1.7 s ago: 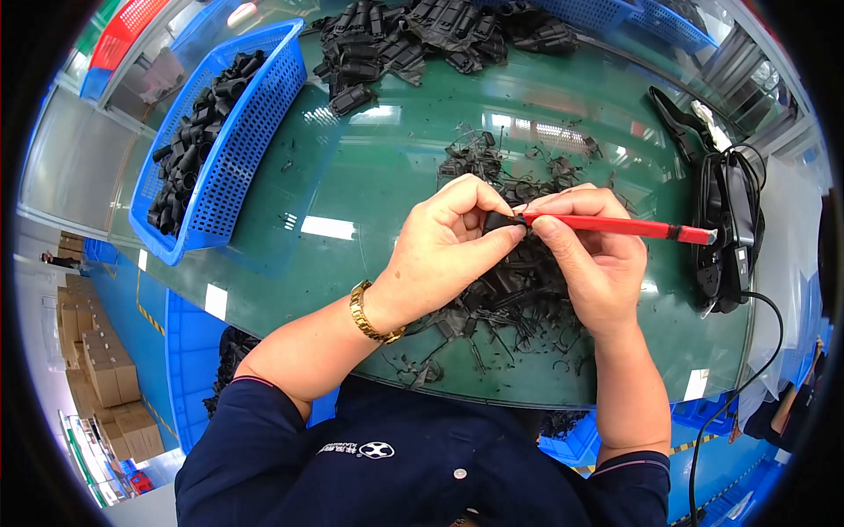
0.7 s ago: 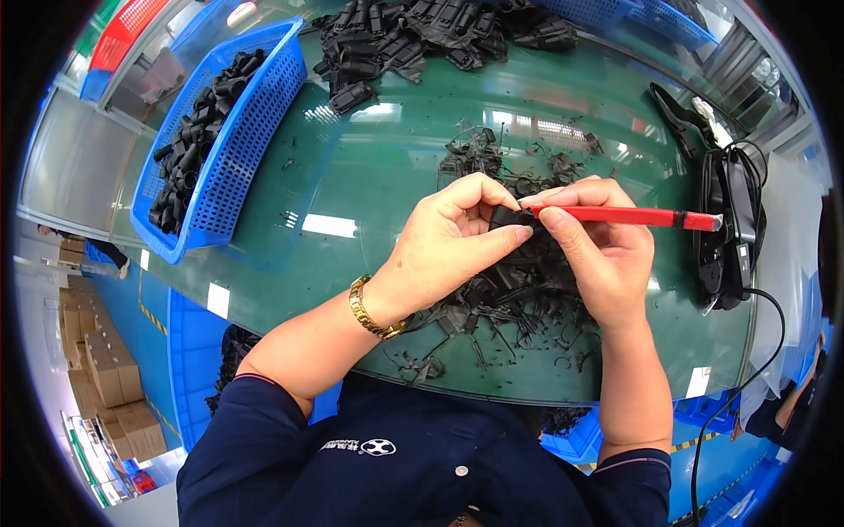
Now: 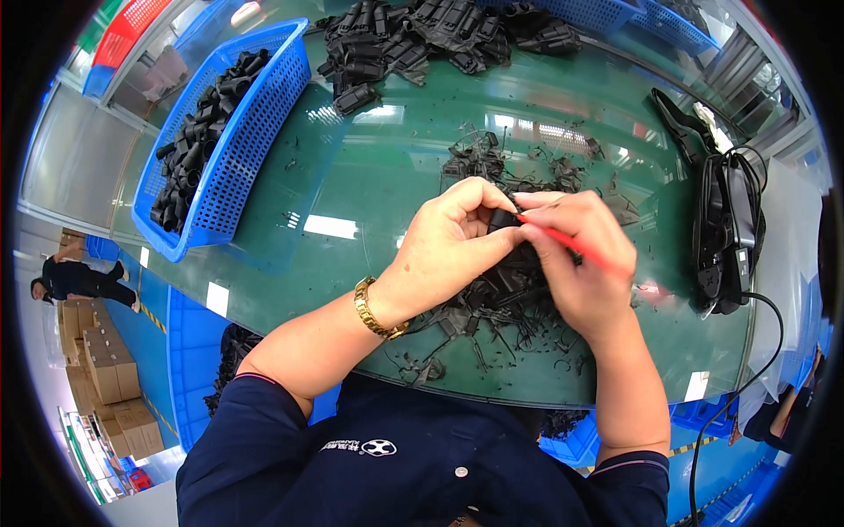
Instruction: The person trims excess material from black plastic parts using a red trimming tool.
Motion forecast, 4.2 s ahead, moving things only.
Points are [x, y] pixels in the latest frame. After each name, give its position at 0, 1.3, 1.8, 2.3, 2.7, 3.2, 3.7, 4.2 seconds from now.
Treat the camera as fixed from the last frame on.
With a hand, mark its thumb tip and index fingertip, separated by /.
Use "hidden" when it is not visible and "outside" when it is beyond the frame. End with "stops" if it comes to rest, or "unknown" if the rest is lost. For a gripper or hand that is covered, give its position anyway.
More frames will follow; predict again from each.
red trimming tool: [583, 250] [587, 275] [646, 216] [645, 201] [630, 218] [596, 262] [646, 205] [642, 204]
black plastic sleeve: [502, 221] [501, 225] [524, 217] [514, 221] [510, 223] [504, 223] [522, 209] [508, 220]
left hand: [515, 236]/[513, 214] [515, 236]/[509, 223] [523, 238]/[523, 224] [515, 223]/[519, 204] [516, 236]/[515, 214] [519, 233]/[513, 214] [513, 220]/[517, 205] [504, 202]/[528, 196]
right hand: [529, 234]/[536, 219] [527, 245]/[531, 228] [579, 191]/[585, 185] [577, 201]/[579, 192] [557, 222]/[558, 208] [532, 237]/[541, 225] [579, 190]/[584, 182] [580, 197]/[582, 184]

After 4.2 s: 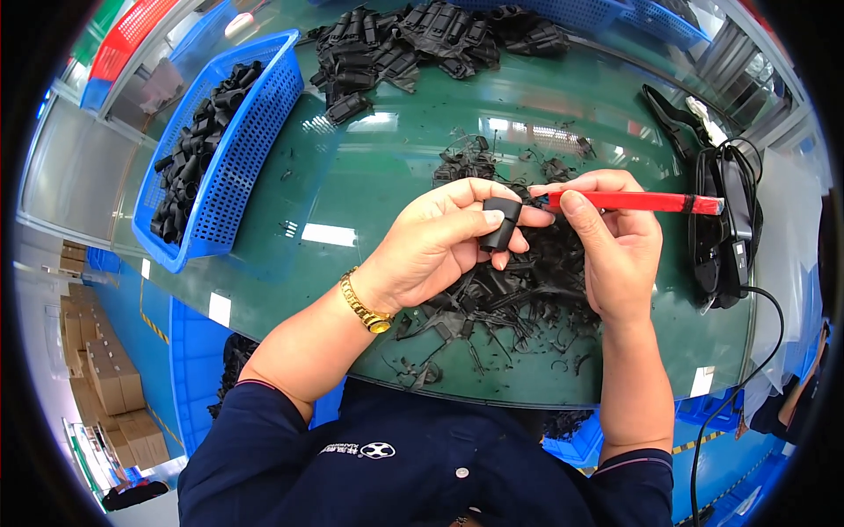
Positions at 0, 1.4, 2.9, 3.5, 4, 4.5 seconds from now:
red trimming tool: [632, 202] [625, 201] [627, 202] [569, 294] [633, 214] [621, 201]
black plastic sleeve: [498, 224] [497, 205] [495, 194] [506, 209] [483, 200] [490, 199]
left hand: [493, 206]/[517, 199] [482, 184]/[484, 212] [484, 195]/[479, 202] [486, 191]/[484, 212] [465, 180]/[479, 205] [462, 155]/[482, 199]
right hand: [568, 197]/[571, 185] [566, 201]/[567, 189] [572, 202]/[573, 192] [532, 238]/[537, 214] [567, 210]/[571, 196] [563, 198]/[560, 189]

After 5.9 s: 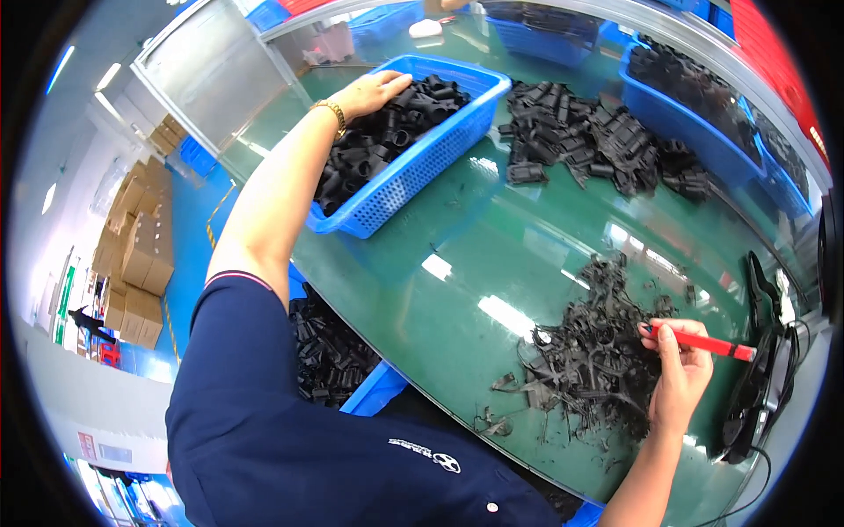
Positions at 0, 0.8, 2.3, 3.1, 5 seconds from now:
sheet of black molded parts: [620, 137] [620, 137] [572, 260] [626, 339] [598, 330]
black plastic sleeve: hidden hidden [618, 264] [646, 309] [626, 277]
left hand: [411, 87]/[398, 81] [588, 154]/[579, 142] [572, 254]/[601, 227] [641, 327]/[641, 306] [615, 248]/[606, 270]

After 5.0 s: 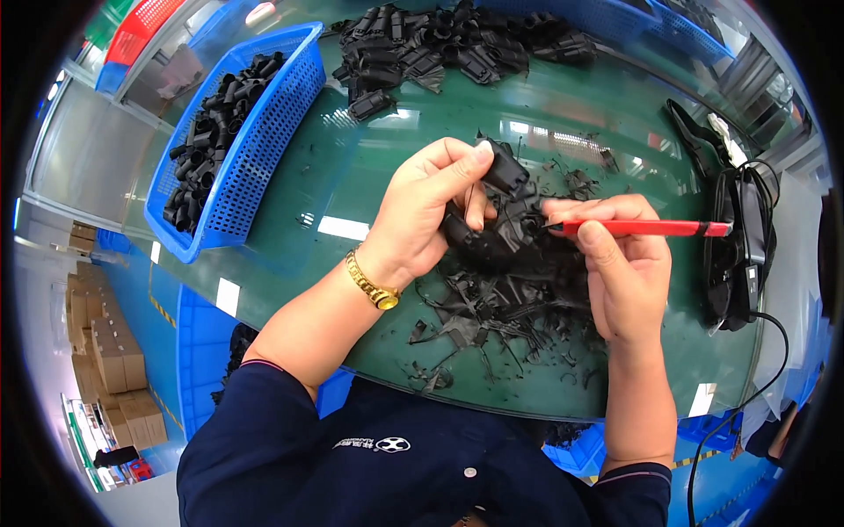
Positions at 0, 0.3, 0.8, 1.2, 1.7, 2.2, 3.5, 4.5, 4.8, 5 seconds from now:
red trimming tool: [641, 228] [637, 222] [554, 270] [675, 235] [653, 223] [623, 290] [643, 223] [584, 318] [642, 266] [676, 215]
sheet of black molded parts: [491, 241] [494, 247] [475, 260] [492, 294] stops
black plastic sleeve: [504, 167] [526, 196] [474, 152] [514, 178] [529, 190] [532, 204] [519, 210] [522, 232] [530, 229] [529, 210]
left hand: [474, 139]/[475, 168] [512, 185]/[497, 186] [459, 136]/[469, 162] [495, 161]/[492, 180] [512, 190]/[495, 193] [515, 191]/[507, 203] [528, 231]/[521, 199] [540, 255]/[533, 219] [540, 248]/[538, 190] [530, 233]/[530, 185]
right hand: [584, 223]/[589, 211] [584, 217]/[585, 207] [495, 307]/[496, 302] [605, 216]/[612, 205] [607, 213]/[607, 202] [584, 225]/[599, 206] [578, 228]/[583, 214] [546, 260]/[555, 235] [595, 211]/[608, 198] [606, 204]/[614, 201]

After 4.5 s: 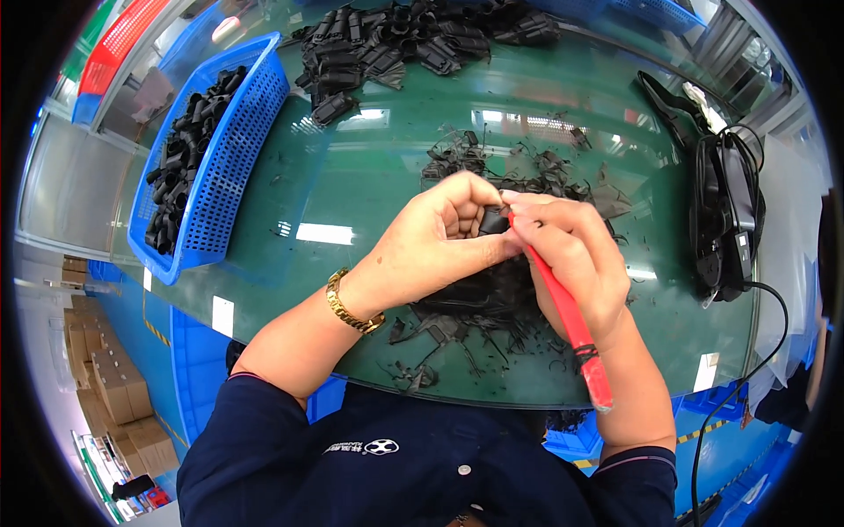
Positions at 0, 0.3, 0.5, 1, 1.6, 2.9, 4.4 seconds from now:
red trimming tool: [564, 306] [623, 246] [656, 189] [621, 214] [551, 310] [614, 233] [623, 218]
black plastic sleeve: [493, 221] [500, 217] [496, 198] [491, 218] [486, 217] [493, 221] [500, 228]
left hand: [515, 244]/[504, 208] [512, 236]/[505, 177] [500, 221]/[495, 172] [508, 230]/[494, 212] [509, 230]/[496, 217] [502, 234]/[499, 217] [502, 226]/[508, 212]
right hand: [520, 248]/[525, 222] [568, 193]/[579, 178] [581, 185]/[588, 180] [552, 220]/[557, 203] [509, 250]/[514, 228] [526, 229]/[533, 214] [539, 219]/[544, 204]

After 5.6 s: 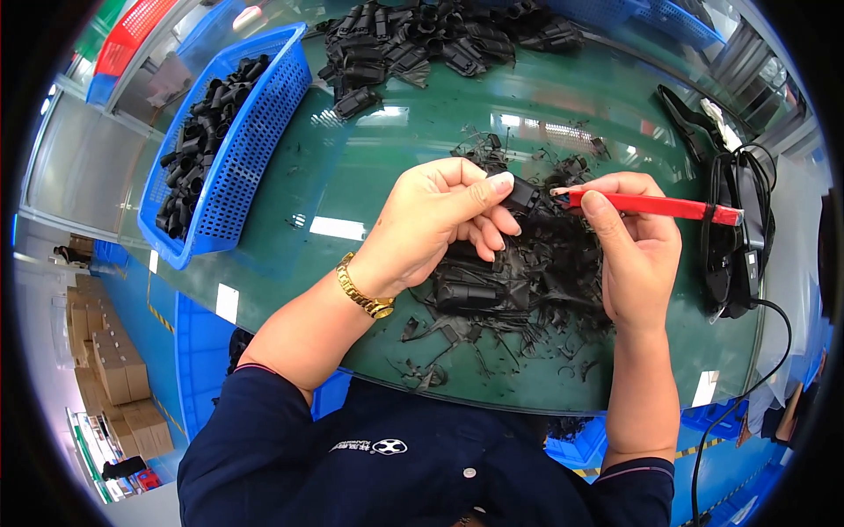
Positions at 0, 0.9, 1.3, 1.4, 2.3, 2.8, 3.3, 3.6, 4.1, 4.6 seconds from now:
red trimming tool: [650, 206] [638, 198] [636, 196] [640, 197] [660, 205] [617, 255] [627, 228] [640, 191] [609, 233] [639, 195]
sheet of black molded parts: [475, 283] [475, 283] [475, 283] [475, 283] [502, 247] [509, 245] [520, 257] [512, 251] [476, 256] [498, 275]
black plastic sleeve: hidden hidden hidden hidden [519, 189] [515, 199] [532, 218] [514, 211] [497, 168] [513, 182]
left hand: [496, 179]/[496, 198] [193, 97]/[181, 100] [437, 226]/[441, 210] [454, 242]/[461, 222] [517, 212]/[521, 144] [514, 226]/[494, 180] [520, 246]/[510, 232] [512, 207]/[496, 212] [469, 154]/[477, 179] [496, 187]/[482, 197]
right hand: [589, 200]/[591, 188] [591, 191]/[587, 183] [578, 193]/[580, 183] [580, 195]/[581, 184] [601, 193]/[608, 179] [546, 216]/[559, 206] [563, 202]/[567, 194] [589, 193]/[590, 186] [536, 258]/[540, 249] [596, 190]/[590, 182]

